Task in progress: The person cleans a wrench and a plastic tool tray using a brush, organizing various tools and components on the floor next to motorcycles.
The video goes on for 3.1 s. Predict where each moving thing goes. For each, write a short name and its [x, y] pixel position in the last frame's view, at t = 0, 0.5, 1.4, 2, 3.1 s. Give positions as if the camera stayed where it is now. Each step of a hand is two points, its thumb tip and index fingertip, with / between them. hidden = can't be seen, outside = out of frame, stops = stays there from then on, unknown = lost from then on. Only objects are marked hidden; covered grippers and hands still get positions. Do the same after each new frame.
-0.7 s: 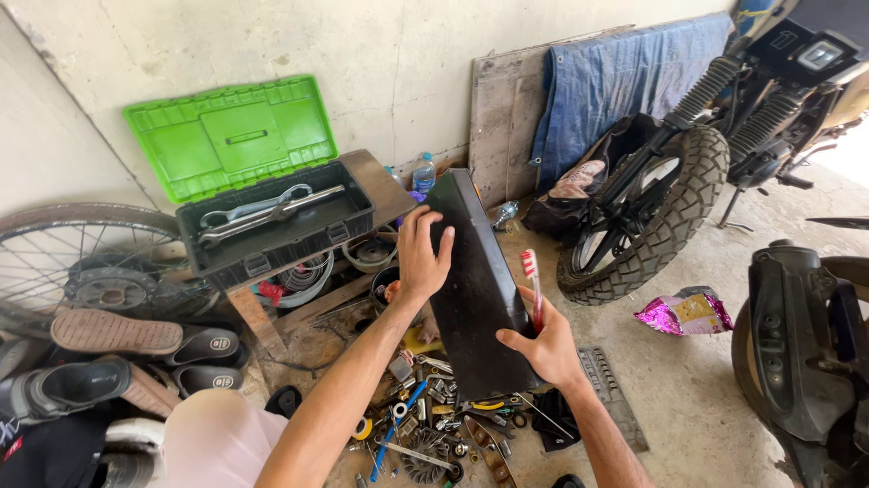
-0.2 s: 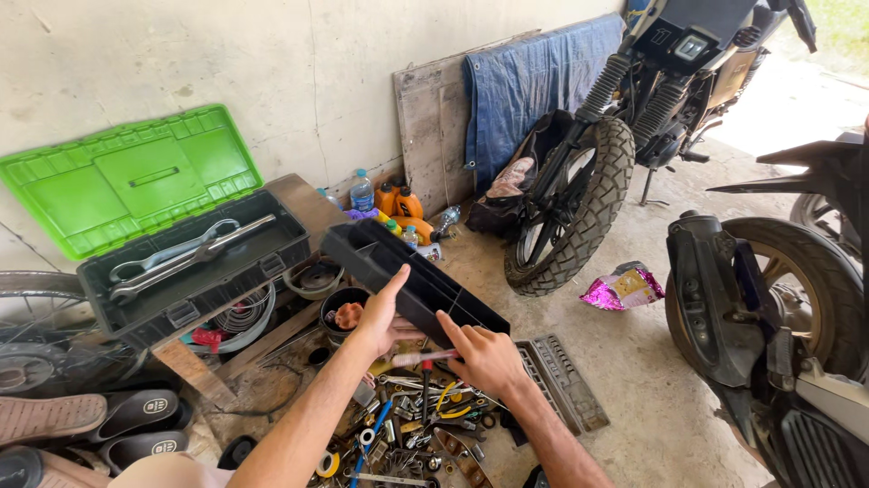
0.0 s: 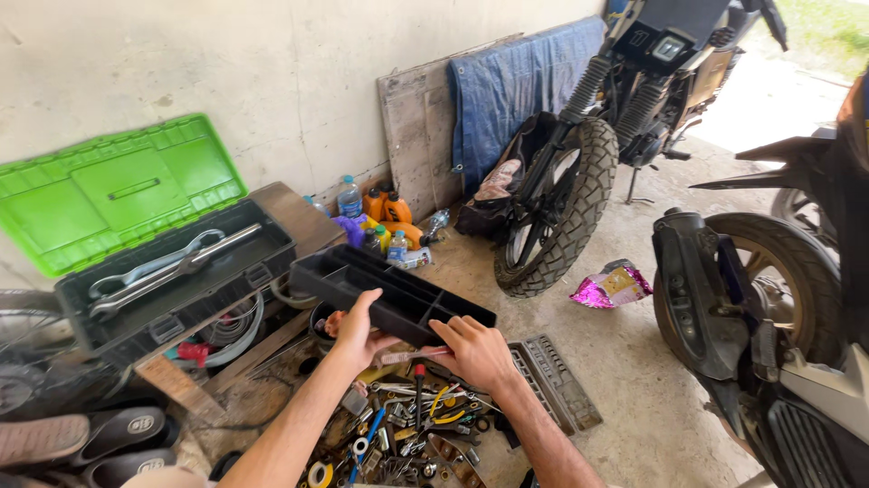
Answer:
black plastic tool tray: [391, 293] [382, 300] [397, 287] [380, 286] [408, 266]
red and white toothbrush: [417, 354] [547, 296] [499, 321] [506, 293] [476, 332]
left hand: [380, 290]/[394, 304] [332, 288]/[353, 298] [346, 290]/[357, 301] [333, 296]/[351, 306] [348, 294]/[358, 298]
right hand: [428, 353]/[434, 321] [536, 288]/[519, 292] [477, 301]/[457, 295] [494, 278]/[475, 273] [484, 281]/[476, 284]

